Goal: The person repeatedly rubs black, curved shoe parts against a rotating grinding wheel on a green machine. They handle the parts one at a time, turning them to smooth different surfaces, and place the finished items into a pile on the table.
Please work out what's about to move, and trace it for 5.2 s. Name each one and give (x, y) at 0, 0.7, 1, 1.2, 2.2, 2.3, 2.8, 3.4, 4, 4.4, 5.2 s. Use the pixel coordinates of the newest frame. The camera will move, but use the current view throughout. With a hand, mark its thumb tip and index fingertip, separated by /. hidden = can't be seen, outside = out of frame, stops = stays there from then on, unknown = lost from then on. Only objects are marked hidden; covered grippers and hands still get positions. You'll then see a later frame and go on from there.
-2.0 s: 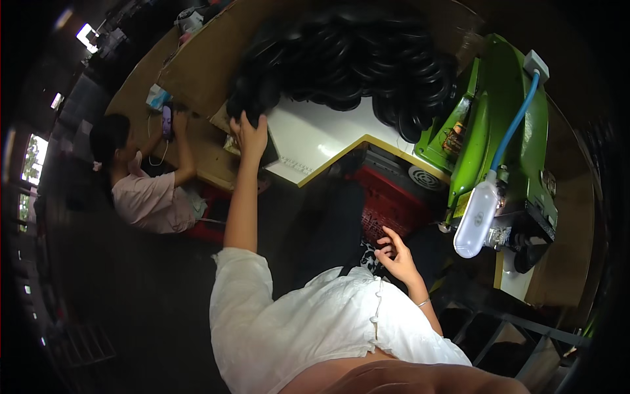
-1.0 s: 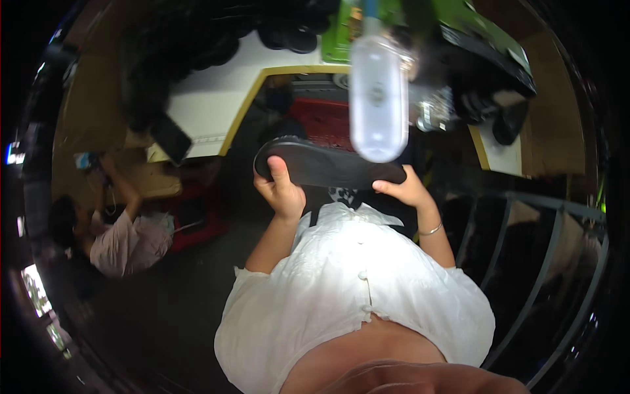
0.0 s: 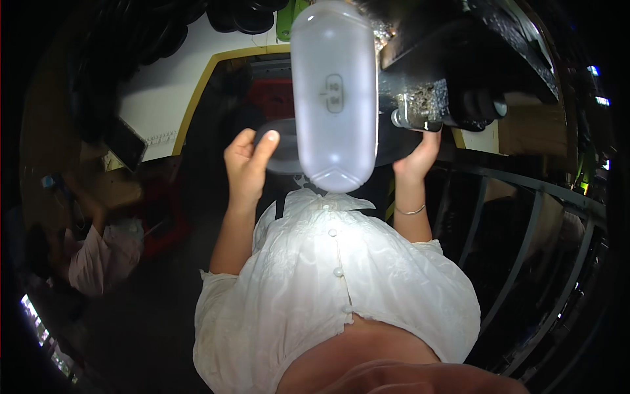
black shoe sole: (340, 145) (354, 164) (358, 160) (376, 159) (325, 150) (313, 147) (351, 156) (432, 112) (496, 92) (496, 92) hidden
black shoe sole: hidden hidden hidden hidden hidden hidden hidden hidden (82, 91) (72, 81) (355, 152)
left hand: (270, 131)/(261, 150) (352, 149)/(347, 145) (346, 132)/(345, 136) (340, 138)/(342, 130) (295, 178)/(297, 175) (270, 157)/(266, 151) (345, 126)/(333, 109) (284, 150)/(282, 141) (109, 94)/(93, 98) (83, 78)/(70, 75) (360, 140)/(360, 136)
right hand: (432, 113)/(429, 99) (352, 124)/(349, 102) (368, 202)/(356, 178) (417, 174)/(410, 157) (330, 127)/(319, 113) (343, 137)/(336, 117) (344, 201)/(337, 177) (494, 138)/(485, 115) (374, 106)/(367, 99) (372, 121)/(365, 113) (335, 186)/(332, 169)

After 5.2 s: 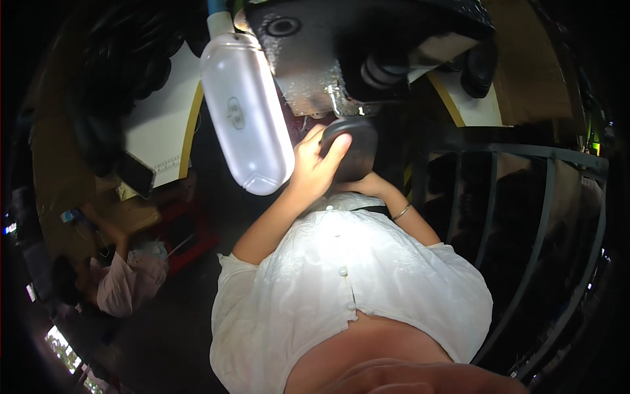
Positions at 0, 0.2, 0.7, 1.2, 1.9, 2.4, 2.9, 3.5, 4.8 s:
black shoe sole: (351, 150) (353, 153) (385, 141) (309, 154) (343, 133) (382, 134) (305, 159) (338, 136) (470, 82)
left hand: (347, 138)/(348, 134) (340, 124)/(347, 132) (326, 140)/(335, 134) (248, 176)/(251, 165) (346, 126)/(346, 128) (312, 150)/(306, 130) (232, 171)/(231, 161) (303, 150)/(296, 144) (293, 160)/(286, 150)
right hand: (339, 186)/(335, 170) (335, 201)/(329, 181) (451, 131)/(436, 117) (380, 135)/(361, 120) (353, 144)/(337, 124) (452, 93)/(439, 73) (354, 132)/(338, 116) (393, 114)/(373, 76) (505, 106)/(512, 94)

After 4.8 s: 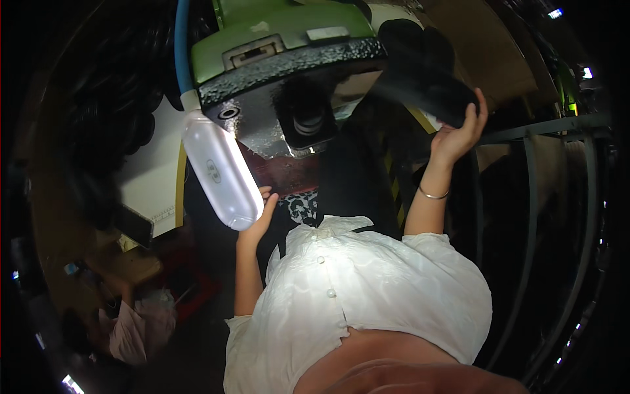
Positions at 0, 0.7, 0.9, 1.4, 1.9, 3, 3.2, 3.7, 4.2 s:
black shoe sole: hidden (87, 179) (86, 173) (237, 199) (330, 174) (290, 185) (302, 191) (335, 185) (326, 171)
left hand: (278, 196)/(270, 189) (105, 186)/(96, 197) (97, 182)/(94, 192) (264, 213)/(243, 194) (322, 158)/(321, 160) (232, 208)/(234, 198) (282, 219)/(284, 208) (303, 164)/(310, 170) (268, 201)/(275, 191)
right hand: (463, 99)/(468, 85) (423, 105)/(429, 95) (414, 104)/(416, 95) (311, 161)/(312, 138) (319, 215)/(310, 194) (332, 149)/(308, 147) (309, 156)/(298, 154) (360, 217)/(340, 197) (383, 109)/(367, 109)

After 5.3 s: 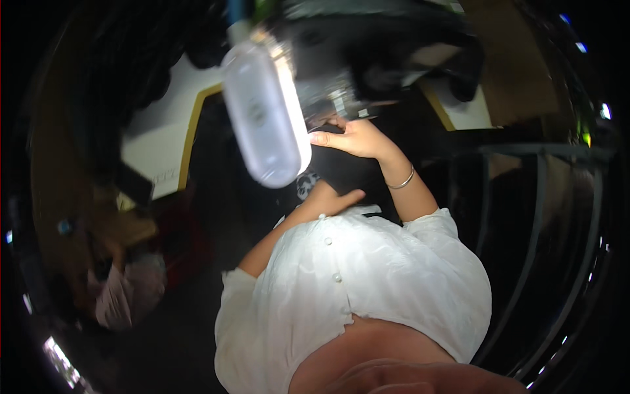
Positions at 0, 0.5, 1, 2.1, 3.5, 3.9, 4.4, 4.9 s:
black shoe sole: (342, 163) (472, 61) hidden hidden hidden hidden hidden hidden
black shoe sole: hidden hidden (83, 142) (337, 155) (324, 159) (344, 164) (375, 142) (291, 164)
left hand: (357, 194)/(350, 173) (279, 163)/(279, 157) (99, 154)/(84, 171) (310, 166)/(302, 151) (286, 195)/(288, 188) (329, 132)/(329, 137) (312, 157)/(311, 144) (231, 181)/(229, 171)
right hand: (319, 134)/(313, 118) (480, 91)/(486, 88) (454, 102)/(460, 93) (370, 171)/(363, 155) (349, 130)/(332, 110) (343, 145)/(330, 127) (439, 107)/(429, 94) (353, 130)/(340, 111)

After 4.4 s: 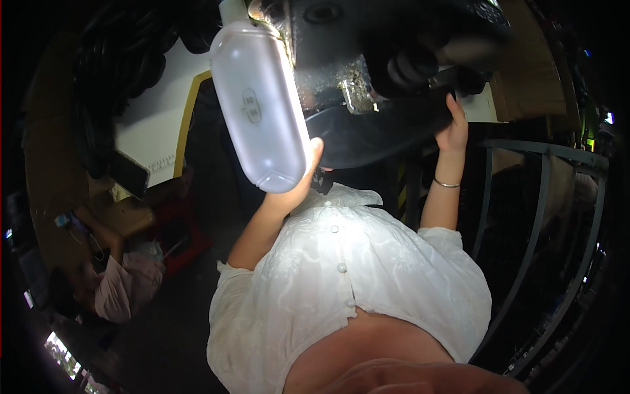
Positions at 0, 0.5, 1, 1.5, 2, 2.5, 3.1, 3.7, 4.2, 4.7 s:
black shoe sole: (379, 131) (291, 151) (339, 153) (296, 141) (394, 123) (318, 146) (378, 100) (461, 59) hidden hidden
black shoe sole: hidden hidden hidden hidden hidden hidden hidden hidden (80, 136) (295, 177)
left hand: (312, 144)/(312, 131) (227, 167)/(225, 157) (330, 191)/(330, 174) (271, 141)/(271, 127) (323, 127)/(324, 123) (243, 150)/(255, 148) (328, 160)/(326, 128) (222, 134)/(214, 124) (91, 132)/(83, 142) (266, 240)/(252, 205)
right hand: (447, 99)/(438, 84) (357, 118)/(344, 97) (325, 122)/(315, 109) (348, 147)/(344, 126) (469, 104)/(460, 90) (389, 121)/(375, 106) (333, 137)/(363, 101) (440, 60)/(466, 51) (415, 85)/(426, 69) (338, 127)/(325, 131)

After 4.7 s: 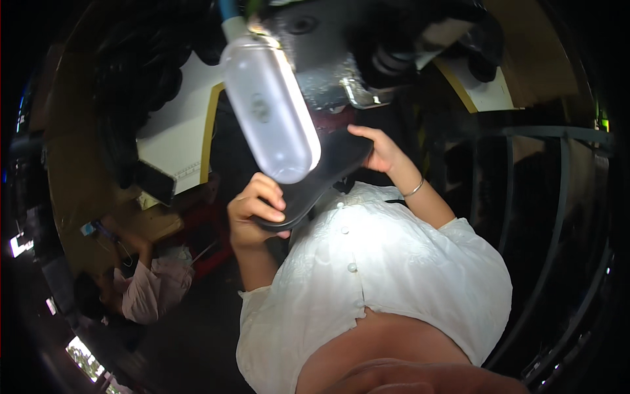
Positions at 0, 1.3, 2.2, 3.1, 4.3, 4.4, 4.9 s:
black shoe sole: (315, 177) (328, 159) (396, 136) (334, 150) (375, 150) (392, 136) (346, 139)
left hand: (288, 238)/(273, 205) (279, 179)/(283, 174) (341, 135)/(346, 129) (299, 180)/(296, 169) (336, 128)/(338, 127) (334, 131)/(335, 128) (337, 159)/(333, 132)
right hand: (354, 126)/(342, 131) (378, 118)/(365, 102) (462, 115)/(454, 99) (346, 125)/(331, 118) (416, 171)/(407, 161) (440, 141)/(429, 125) (358, 136)/(367, 96)

